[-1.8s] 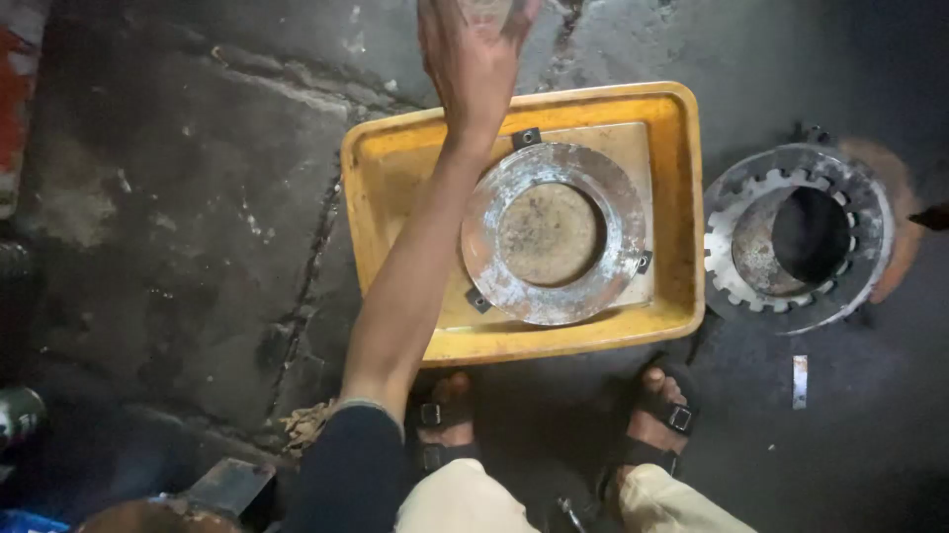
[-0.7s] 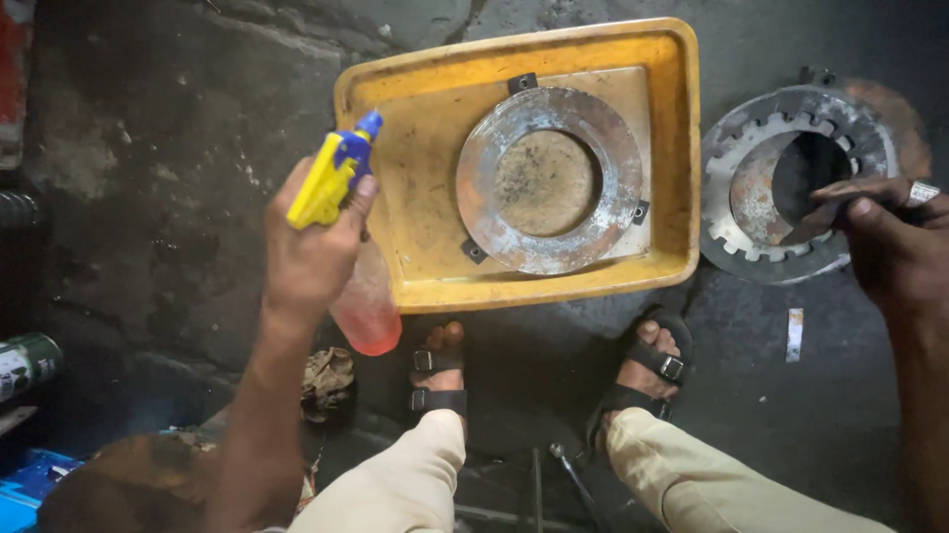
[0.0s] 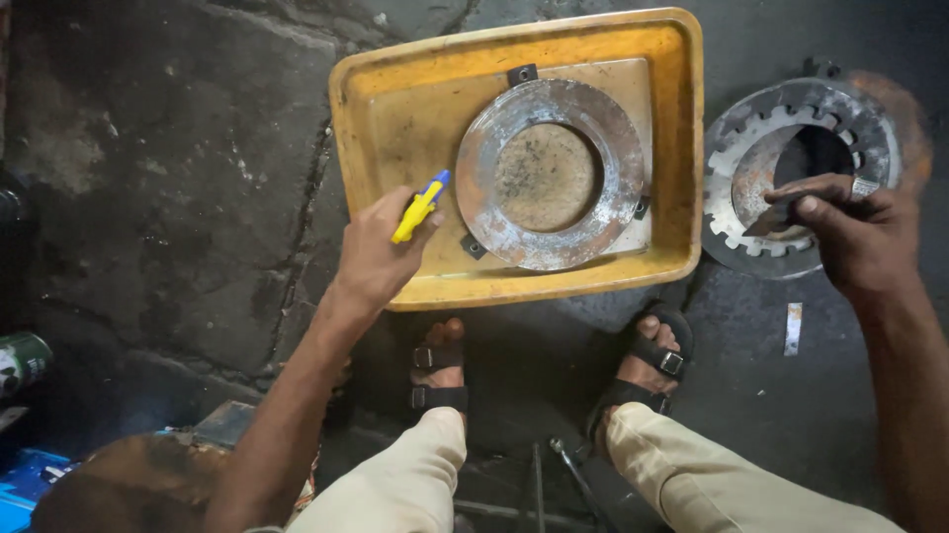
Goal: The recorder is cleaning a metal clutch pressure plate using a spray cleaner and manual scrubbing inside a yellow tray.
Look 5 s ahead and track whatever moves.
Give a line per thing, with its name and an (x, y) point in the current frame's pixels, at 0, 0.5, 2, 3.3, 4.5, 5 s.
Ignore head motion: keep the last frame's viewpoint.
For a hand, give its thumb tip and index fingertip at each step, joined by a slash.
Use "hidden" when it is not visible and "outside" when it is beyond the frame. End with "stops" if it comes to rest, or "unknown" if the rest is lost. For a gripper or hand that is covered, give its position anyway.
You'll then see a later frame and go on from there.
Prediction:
spray bottle with yellow and blue trigger head: (403, 244) (401, 252) (422, 275) (422, 278) (400, 262) (387, 257)
small dark piece of sandpaper: (776, 219) (780, 219) (786, 210) (780, 212) (516, 119) (500, 129)
left hand: (443, 215)/(420, 206) (460, 230)/(436, 214) (492, 198)/(464, 194) (491, 188)/(456, 192) (429, 189)/(414, 191) (402, 202)/(393, 200)
right hand: (800, 204)/(789, 205) (805, 204)/(793, 208) (805, 207)/(797, 211) (804, 208)/(796, 210) (523, 125)/(516, 100) (510, 140)/(501, 127)

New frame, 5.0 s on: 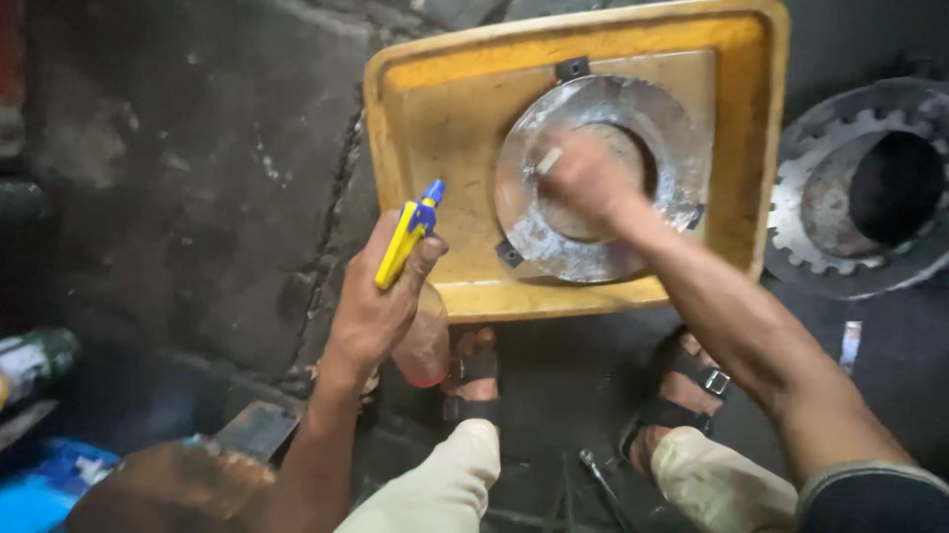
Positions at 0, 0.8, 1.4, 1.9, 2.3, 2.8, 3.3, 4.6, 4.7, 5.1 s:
spray bottle with yellow and blue trigger head: (418, 301) (408, 312) (411, 315) (410, 319) (406, 314) (406, 320) (371, 309) (245, 245) (250, 240) (276, 251)
small dark piece of sandpaper: (531, 149) (501, 166) hidden hidden hidden hidden hidden (505, 178) hidden hidden
left hand: (437, 244)/(425, 236) (439, 260)/(437, 239) (442, 263)/(440, 246) (435, 261)/(434, 239) (435, 261)/(434, 246) (434, 260)/(432, 246) (362, 282)/(359, 239) (179, 249)/(152, 223) (209, 258)/(166, 234) (204, 250)/(203, 217)
right hand: (542, 162)/(534, 148) (521, 159)/(512, 148) (514, 176)/(506, 167) (522, 198)/(510, 182) (552, 192)/(537, 175) (525, 210)/(513, 197) (539, 168)/(531, 152) (536, 169)/(527, 162) (560, 144)/(555, 132) (580, 131)/(579, 128)

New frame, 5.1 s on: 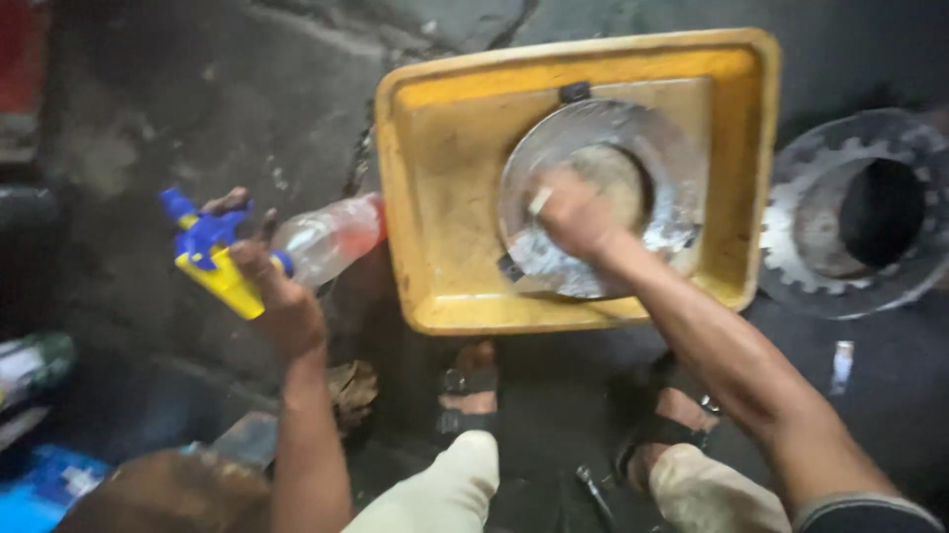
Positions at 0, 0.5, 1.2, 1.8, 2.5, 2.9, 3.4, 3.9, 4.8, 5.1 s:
spray bottle with yellow and blue trigger head: (297, 252) (296, 257) (280, 317) stops
small dark piece of sandpaper: hidden hidden (775, 150) (724, 130) (668, 108) (533, 139) (555, 140) (528, 183) (548, 133) (548, 130)
yellow plastic tray: (575, 184) (575, 184) (575, 184) (605, 181) (605, 171) (610, 192) stops
metal clutch pressure plate ring: (601, 198) (601, 198) (601, 198) (618, 195) (599, 151) (596, 164) (595, 167) (598, 170) (605, 167) (605, 167)
left hand: (230, 247)/(229, 216) (244, 244)/(238, 211) (387, 293)/(377, 288) (460, 62)/(448, 55) (456, 253)/(441, 254) (475, 226)/(451, 214) stops
right hand: (590, 145)/(589, 142) (572, 152)/(570, 139) (763, 147)/(759, 147) (655, 274)/(654, 268) (665, 104)/(664, 90) (547, 133)/(532, 117) (551, 138)/(541, 126) (546, 159)/(538, 152) (546, 140)/(542, 131) (541, 127)/(533, 119)

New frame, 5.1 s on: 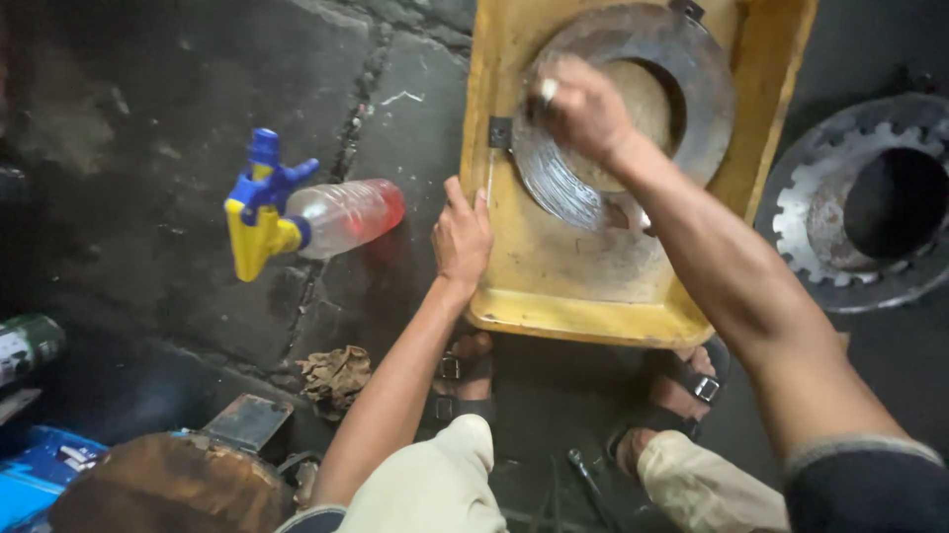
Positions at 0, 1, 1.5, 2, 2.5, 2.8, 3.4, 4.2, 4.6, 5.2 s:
small dark piece of sandpaper: (556, 97) (554, 87) (559, 80) (564, 74) (570, 66) (566, 69) (558, 75) (533, 89) (557, 58) (527, 100)
right hand: (549, 95)/(542, 86) (550, 108)/(549, 86) (541, 137)/(532, 122) (559, 107)/(555, 94) (564, 75)/(564, 63) (555, 78)/(555, 75) (563, 58)/(559, 53) (543, 70)/(550, 57) (559, 61)/(565, 46) (547, 83)/(548, 69)

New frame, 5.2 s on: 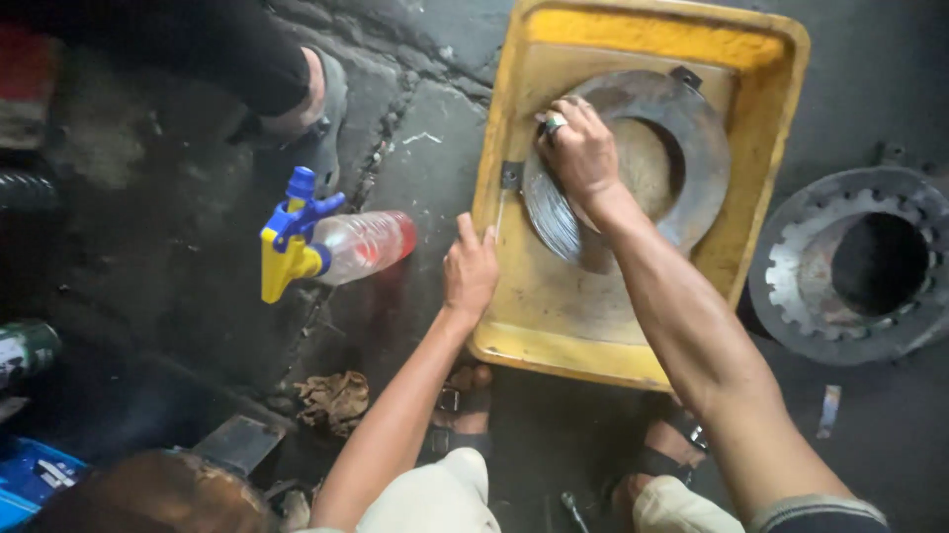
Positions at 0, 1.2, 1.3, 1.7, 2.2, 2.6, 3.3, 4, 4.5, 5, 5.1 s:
spray bottle with yellow and blue trigger head: (335, 249) (335, 249) (335, 249) (335, 249) (335, 249) (335, 249) (335, 249) (335, 249) (339, 247) (385, 223) (415, 212)
small dark piece of sandpaper: (544, 136) (579, 143) (582, 144) (590, 133) (601, 120) (610, 109) (572, 118) (657, 163) (678, 169) (706, 171) (723, 172)
left hand: (491, 227)/(467, 213) (488, 227)/(466, 217) (490, 227)/(467, 215) (490, 228)/(465, 214) (486, 233)/(462, 222) (488, 234)/(464, 221) (488, 232)/(464, 222) (375, 300)/(333, 299) (369, 251)/(291, 152) (413, 206)/(396, 155) (455, 190)/(444, 144)
right hand: (565, 121)/(566, 109) (565, 170)/(559, 159) (569, 161)/(564, 150) (555, 184)/(549, 173) (569, 155)/(571, 147) (590, 130)/(593, 123) (590, 115)/(593, 106) (676, 155)/(674, 150) (690, 165)/(686, 146) (698, 178)/(700, 156) (716, 177)/(720, 157)

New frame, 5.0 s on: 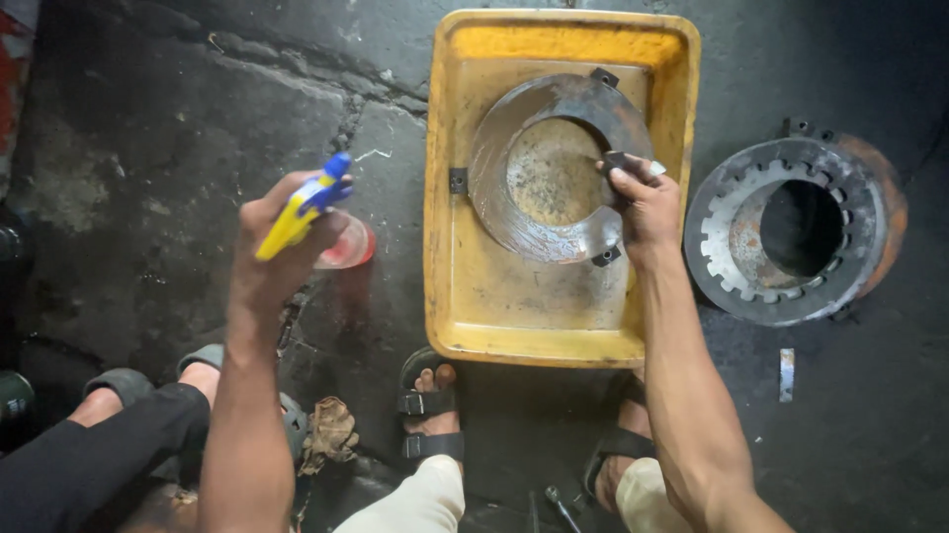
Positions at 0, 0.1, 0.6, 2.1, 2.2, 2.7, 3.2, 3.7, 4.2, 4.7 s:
spray bottle with yellow and blue trigger head: (323, 234) (350, 223) (422, 197) (418, 195) (418, 194) (415, 195) (337, 187) (310, 222) (310, 202) (290, 218)
small dark piece of sandpaper: (618, 169) (632, 169) (678, 167) (648, 132) (644, 138) (575, 89) (571, 96) (594, 114) (596, 92) (557, 92)
left hand: (346, 217)/(326, 173) (382, 200)/(367, 161) (532, 178)/(495, 164) (542, 165)/(503, 151) (541, 166)/(501, 152) (539, 163)/(499, 147) (337, 127)/(328, 117) (284, 218)/(224, 187) (348, 242)/(238, 192) (458, 274)/(407, 239)
right hand: (611, 175)/(612, 156) (626, 173)/(629, 155) (674, 163)/(679, 151) (632, 129)/(631, 123) (626, 138)/(626, 124) (565, 114)/(560, 91) (588, 114)/(588, 105) (614, 143)/(613, 121) (578, 116)/(576, 97) (525, 122)/(517, 99)

